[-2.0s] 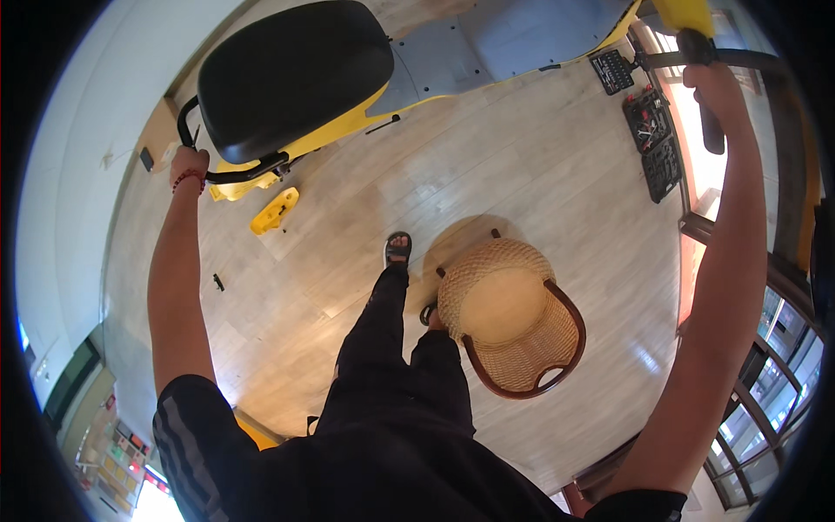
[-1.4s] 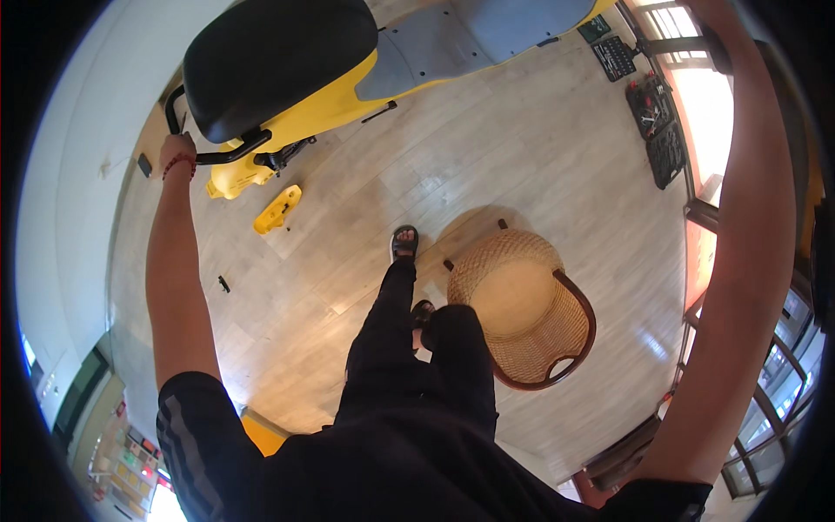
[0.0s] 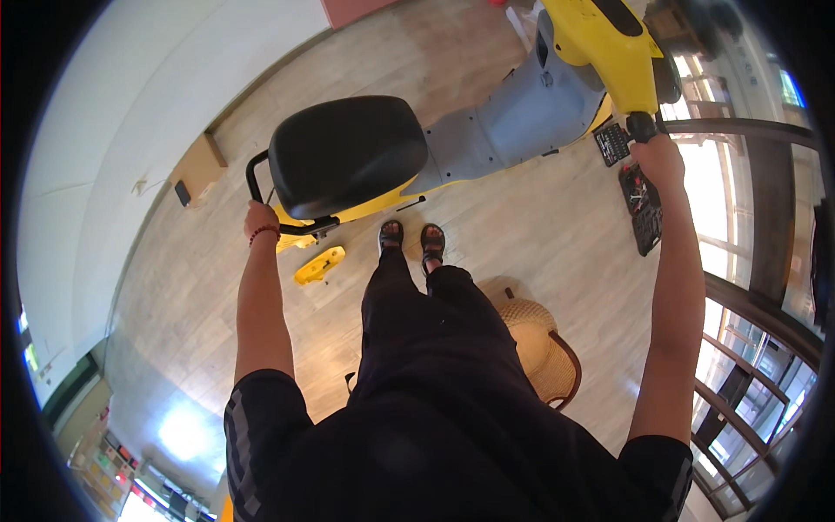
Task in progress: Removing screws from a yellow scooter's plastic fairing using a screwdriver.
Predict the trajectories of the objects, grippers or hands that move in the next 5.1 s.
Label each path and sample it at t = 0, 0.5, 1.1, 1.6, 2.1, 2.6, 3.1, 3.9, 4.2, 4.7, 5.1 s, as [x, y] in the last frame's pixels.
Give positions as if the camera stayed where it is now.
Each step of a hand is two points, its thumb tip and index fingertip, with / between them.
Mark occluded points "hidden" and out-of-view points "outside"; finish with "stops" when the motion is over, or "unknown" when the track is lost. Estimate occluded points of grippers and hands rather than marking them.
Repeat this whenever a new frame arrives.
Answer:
black L-shaped screwdriver: [270, 197] [257, 194] [257, 197] [265, 230] [315, 243] [330, 275] [345, 304] [368, 353] [370, 390] [374, 427] outside
left hand: [260, 205]/[255, 207] [253, 199]/[246, 204] [260, 200]/[249, 203] [270, 230]/[268, 234] [326, 258]/[320, 256] [313, 281]/[314, 283] [349, 312]/[348, 313] [372, 363]/[372, 362] [376, 396]/[375, 392] [378, 428]/[382, 427] outside
right hand: [638, 149]/[646, 153] [628, 131]/[639, 133] [647, 129]/[647, 144] [507, 329]/[505, 335] [494, 308]/[494, 304] [500, 321]/[495, 323] [531, 261]/[524, 256] [537, 267]/[530, 264] [498, 276]/[493, 278] [450, 284]/[450, 285] [402, 263]/[405, 263]

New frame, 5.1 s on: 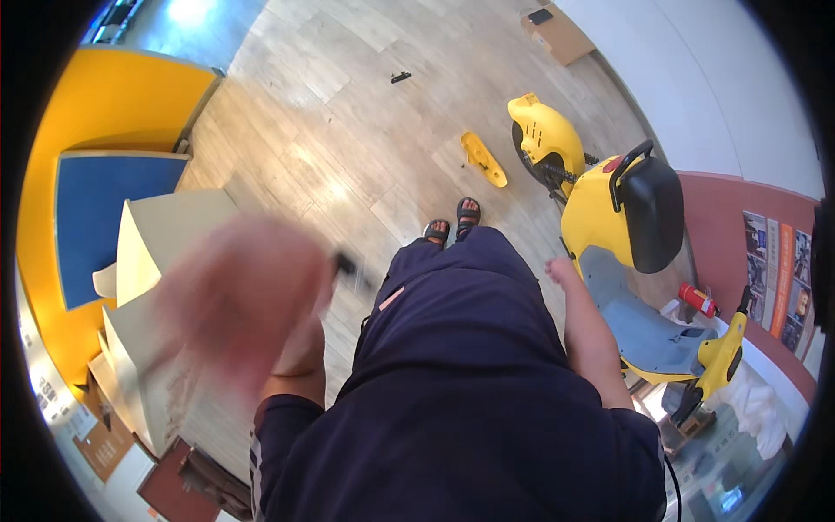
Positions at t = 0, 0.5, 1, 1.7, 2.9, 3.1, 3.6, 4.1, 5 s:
black L-shaped screwdriver: [344, 265] hidden hidden hidden [379, 90] [366, 120] [341, 163] [327, 131] [339, 76]
left hand: [211, 283]/[196, 277] outside unknown
right hand: [546, 265]/[543, 267] [545, 250]/[540, 252] [532, 244]/[528, 244] [478, 251]/[478, 247] [463, 287]/[465, 282] [450, 271]/[450, 273] [435, 256]/[439, 266] [388, 238]/[388, 248] [406, 219]/[399, 219]

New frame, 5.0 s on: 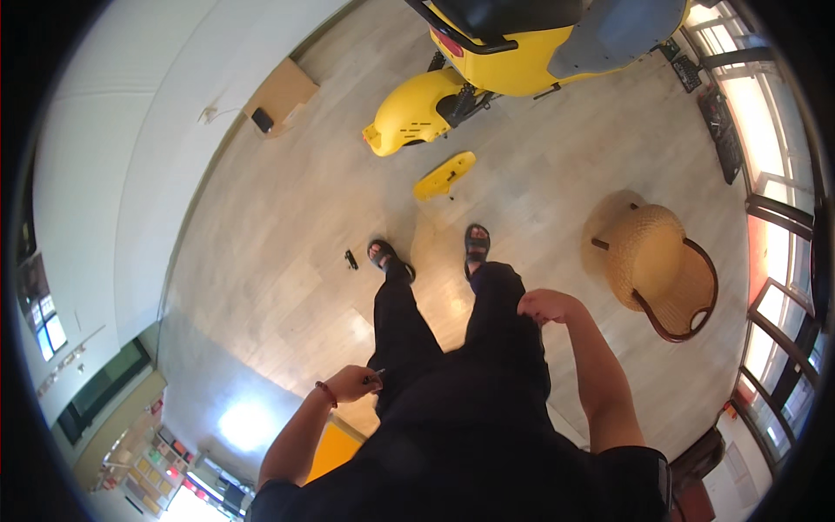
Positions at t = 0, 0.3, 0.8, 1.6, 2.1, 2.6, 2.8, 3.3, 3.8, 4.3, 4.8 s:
black L-shaped screwdriver: [370, 378] [396, 197] [431, 178] [435, 171] [455, 159] [487, 156] stops
small screwdriver bit: hidden [509, 206] [506, 160] [500, 148] stops
left hand: [380, 384]/[379, 386] [404, 217]/[408, 215] [424, 195]/[430, 191] [426, 179]/[428, 179] [450, 165]/[454, 163] [428, 170]/[429, 167] [426, 174]/[426, 170] [422, 175]/[422, 172] [422, 178]/[422, 175] [440, 183]/[441, 179] [448, 184]/[445, 181]
right hand: [522, 310]/[521, 315] [508, 207]/[499, 199] [505, 160]/[503, 155] [474, 157]/[472, 154] [451, 180]/[448, 172] [492, 165]/[493, 162] [493, 165]/[495, 162] [492, 166]/[496, 163] [488, 164]/[489, 158] [457, 175]/[455, 174] [452, 178]/[451, 173]

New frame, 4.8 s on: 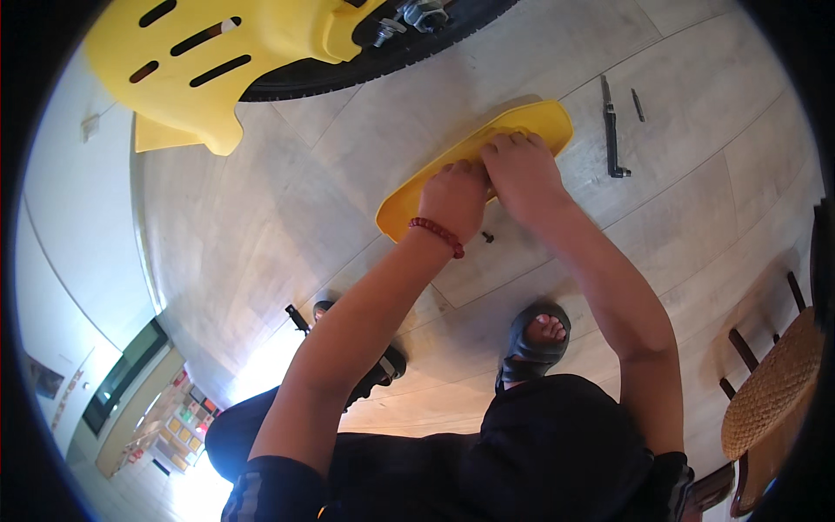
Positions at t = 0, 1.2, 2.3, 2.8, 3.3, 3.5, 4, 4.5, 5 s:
yellow plastic cover panel: [467, 151] [467, 151] [467, 151] [467, 151] [468, 174] [473, 181] [463, 57] outside outside
long black screw: hidden [456, 170] [462, 155] [371, 184] hidden hidden hidden hidden hidden
pair of short black screws: hidden [504, 163] hidden [578, 180] [574, 186] stops
left hand: [484, 189]/[476, 179] [449, 175]/[464, 165] [436, 154]/[450, 155] [361, 190]/[362, 180] [380, 239]/[374, 193] [387, 229]/[380, 190] [349, 178]/[350, 160] [322, 132]/[330, 124] [315, 121]/[323, 105]
right hand: [494, 172]/[493, 160] [506, 149]/[496, 153] [567, 192]/[564, 183] [580, 188]/[579, 155] [553, 149]/[539, 125] [564, 155]/[558, 130] outside outside outside

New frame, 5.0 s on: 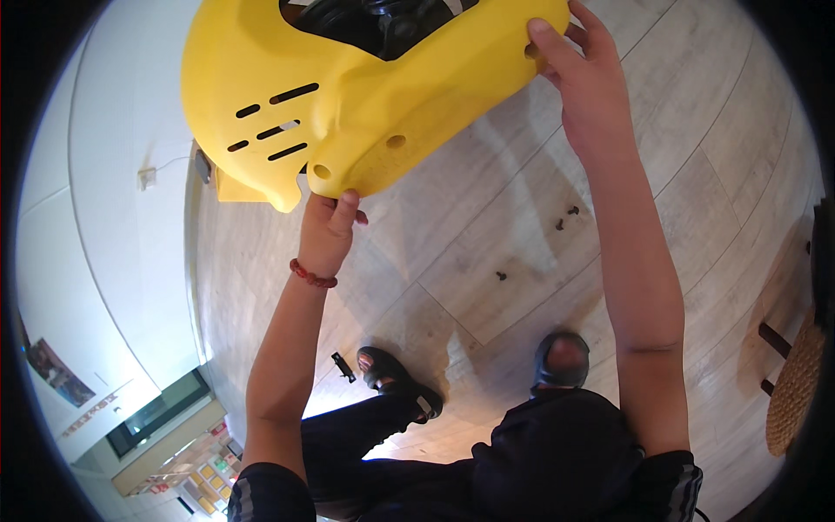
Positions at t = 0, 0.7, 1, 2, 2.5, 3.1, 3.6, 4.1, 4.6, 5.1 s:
yellow plastic cover panel: [431, 94] [428, 78] [438, 87] [365, 203] [366, 200] [427, 158] [419, 247] [452, 119] [436, 86] [443, 65]
long black screw: hidden hidden hidden hidden hidden hidden hidden hidden [341, 180] [355, 170]
left hand: [351, 188]/[357, 177] [358, 163]/[359, 164] [344, 187]/[348, 184] [201, 208]/[276, 151] [187, 220]/[230, 162] [294, 226]/[319, 198] [296, 207]/[353, 183] [367, 225]/[392, 205] [372, 163]/[367, 159] [382, 146]/[378, 156]
right hand: [540, 23]/[566, 6] [545, 4]/outside [574, 27]/[563, 9] [466, 240]/[427, 174] [512, 229]/[483, 188] [551, 114]/[537, 70] [509, 301]/[477, 245] [571, 96]/[521, 66] [479, 74]/[468, 57] [493, 40]/[476, 37]

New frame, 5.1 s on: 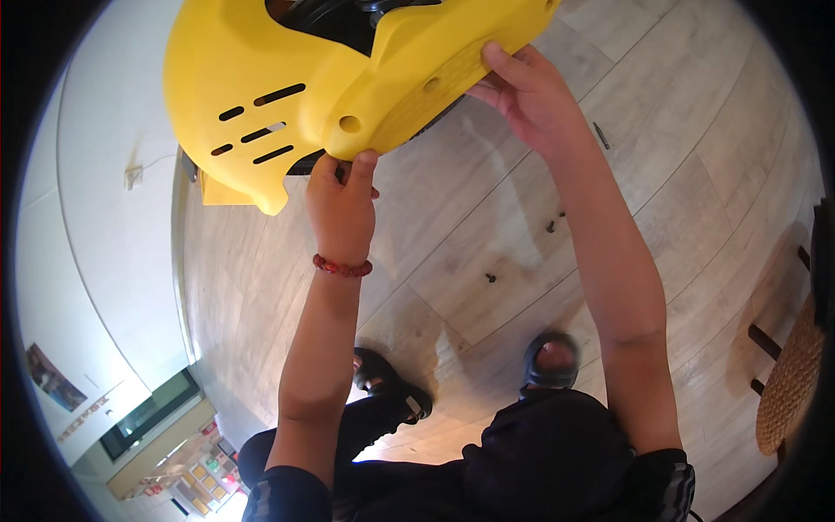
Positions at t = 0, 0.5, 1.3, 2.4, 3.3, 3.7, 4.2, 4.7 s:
yellow plastic cover panel: [437, 65] [430, 75] [398, 104] [417, 85] [445, 96] [467, 103] [525, 145] [507, 136]
long black screw: [342, 172] [347, 170] [342, 174] [346, 172] [361, 190] [371, 199] [340, 213] [372, 207]
left hand: [371, 147]/[366, 157] [370, 145]/[372, 150] [365, 140]/[370, 151] [381, 146]/[373, 162] [406, 168]/[387, 175] [411, 180]/[395, 184] [362, 217]/[367, 193] [379, 227]/[386, 194]
right hand: [490, 39]/[471, 35] [492, 28]/[468, 22] [499, 26]/[464, 21] [502, 25]/[475, 18] [530, 49]/[500, 42] [544, 70]/[513, 62] [571, 119]/[551, 112] [530, 127]/[530, 129]

